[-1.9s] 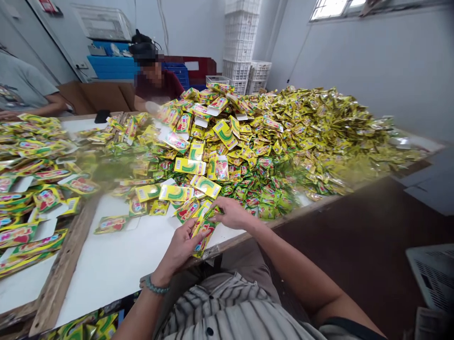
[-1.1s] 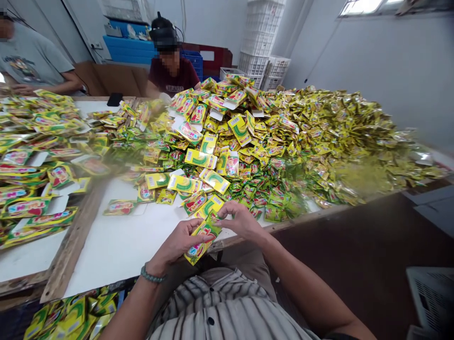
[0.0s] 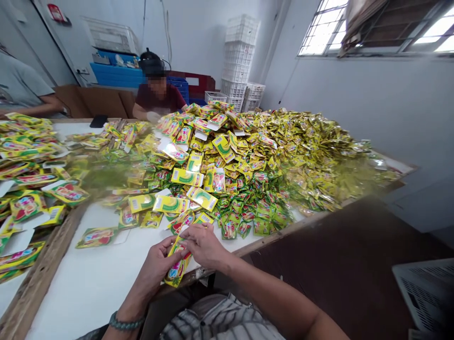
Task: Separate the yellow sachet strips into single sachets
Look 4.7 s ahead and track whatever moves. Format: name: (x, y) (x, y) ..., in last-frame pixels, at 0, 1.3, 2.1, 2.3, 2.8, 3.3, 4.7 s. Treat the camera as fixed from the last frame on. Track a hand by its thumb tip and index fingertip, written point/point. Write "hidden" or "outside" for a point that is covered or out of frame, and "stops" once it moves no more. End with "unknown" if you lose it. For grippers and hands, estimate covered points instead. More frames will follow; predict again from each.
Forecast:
small green sachet: hidden (229, 230) (218, 235) (201, 238) (199, 244) (196, 253) (196, 253)
small yellow and green sachets: hidden hidden hidden hidden (228, 234) (226, 230) (202, 244)
left hand: (188, 249)/(187, 238) (140, 217)/(134, 214) (213, 236)/(213, 235) (201, 241)/(195, 241) (215, 230)/(211, 231) (220, 233)/(217, 233) (185, 231)/(185, 227)
right hand: (180, 244)/(178, 244) (237, 199)/(228, 187) (233, 216)/(233, 216) (227, 223)/(227, 218) (233, 229)/(237, 232) (241, 229)/(240, 232) (196, 250)/(195, 249)

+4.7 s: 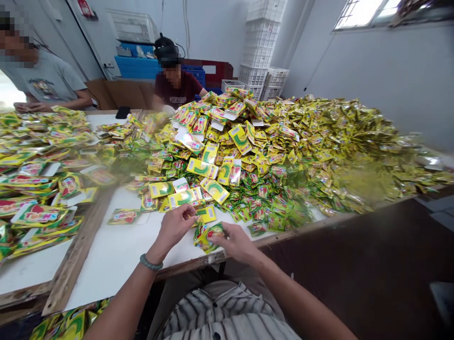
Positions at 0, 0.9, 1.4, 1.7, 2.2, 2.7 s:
yellow watermelon-print carton: (204, 214) (189, 211) (186, 239) (190, 245) (187, 243) (169, 259)
small yellow and green sachets: (215, 233) (230, 226) (217, 217) (214, 215) (213, 215) (209, 224)
left hand: (199, 219)/(199, 216) (189, 217)/(185, 199) (186, 234)/(181, 225) (196, 238)/(193, 226) (191, 234)/(188, 223) (188, 242)/(189, 229)
right hand: (209, 238)/(208, 237) (229, 224)/(229, 224) (215, 214)/(213, 210) (213, 214)/(212, 207) (213, 215)/(212, 212) (205, 227)/(205, 227)

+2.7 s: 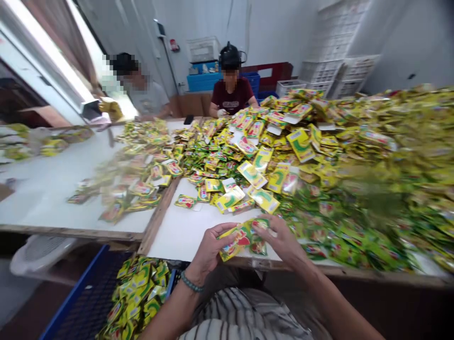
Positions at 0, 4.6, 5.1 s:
left hand: (238, 236)/(238, 225) (97, 185)/(92, 193) (85, 184)/(81, 193)

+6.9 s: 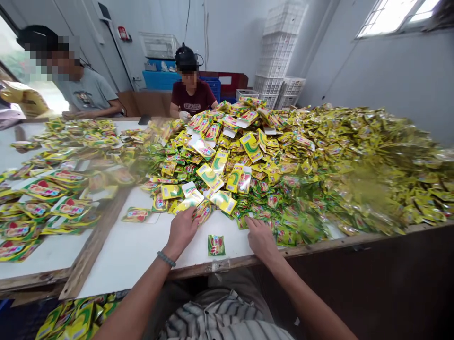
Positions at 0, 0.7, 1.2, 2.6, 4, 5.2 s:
yellow watermelon-print carton: (202, 212) (193, 243) (181, 230) (177, 234) (192, 241) (188, 252)
small green sachet: (216, 246) (216, 246) (216, 246) (210, 237) (209, 219) hidden
small yellow sachet: hidden hidden (254, 206) (217, 233) (213, 211) hidden
left hand: (196, 216)/(195, 210) (191, 233)/(185, 228) (195, 234)/(188, 223) (185, 246)/(181, 227) (192, 244)/(194, 233) (193, 246)/(194, 236)
right hand: (254, 232)/(245, 218) (275, 181)/(269, 171) (255, 208)/(252, 206) (215, 233)/(218, 235) (211, 221)/(213, 220) (204, 237)/(200, 243)

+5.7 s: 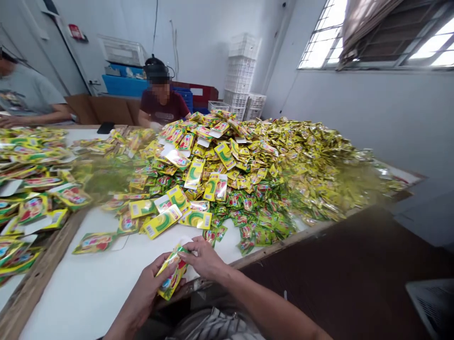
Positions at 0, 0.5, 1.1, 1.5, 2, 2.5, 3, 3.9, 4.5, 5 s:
yellow watermelon-print carton: (172, 271) (147, 208) hidden hidden hidden hidden hidden hidden hidden hidden
yellow watermelon-print carton: (196, 219) (196, 219) (196, 221) (166, 222) (177, 254) (167, 239) (175, 263) (171, 270) (168, 270) (176, 268)
small yellow sachet: hidden hidden (220, 222) (221, 242) (193, 238) (191, 249) (198, 257) (189, 244) (182, 249) hidden
small green sachet: (209, 237) (209, 237) (209, 237) (209, 237) hidden hidden hidden (207, 239) (191, 239) (190, 246)
left hand: (180, 262)/(182, 253) (160, 205)/(148, 192) (191, 232)/(198, 212) (168, 221)/(172, 214) (186, 253)/(182, 240) (170, 242)/(155, 223) (184, 272)/(185, 250) (176, 260)/(173, 247) (171, 260)/(170, 247) (173, 263)/(173, 247)
right hand: (177, 257)/(176, 260) (242, 192)/(237, 181) (222, 221)/(219, 220) (217, 240)/(219, 239) (192, 235)/(198, 230) (187, 253)/(193, 246) (204, 256)/(196, 258) (199, 231)/(199, 231) (198, 235)/(200, 231) (193, 243)/(191, 244)

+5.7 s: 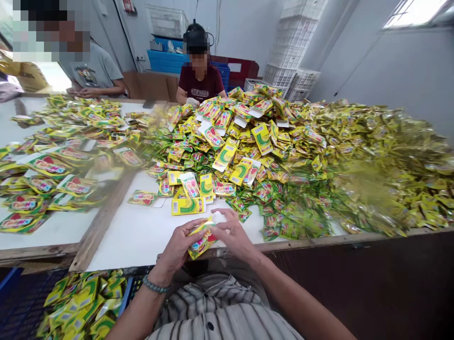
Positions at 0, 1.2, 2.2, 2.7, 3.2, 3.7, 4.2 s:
yellow watermelon-print carton: (188, 205) (188, 205) (188, 205) (188, 205) (190, 205) (207, 226) (210, 235)
small yellow sachet: hidden (276, 177) (231, 210) (217, 223) (223, 213) (228, 203) (225, 218)
right hand: (210, 227)/(209, 234) (277, 180)/(271, 178) (238, 210)/(235, 212) (220, 220)/(218, 220) unknown

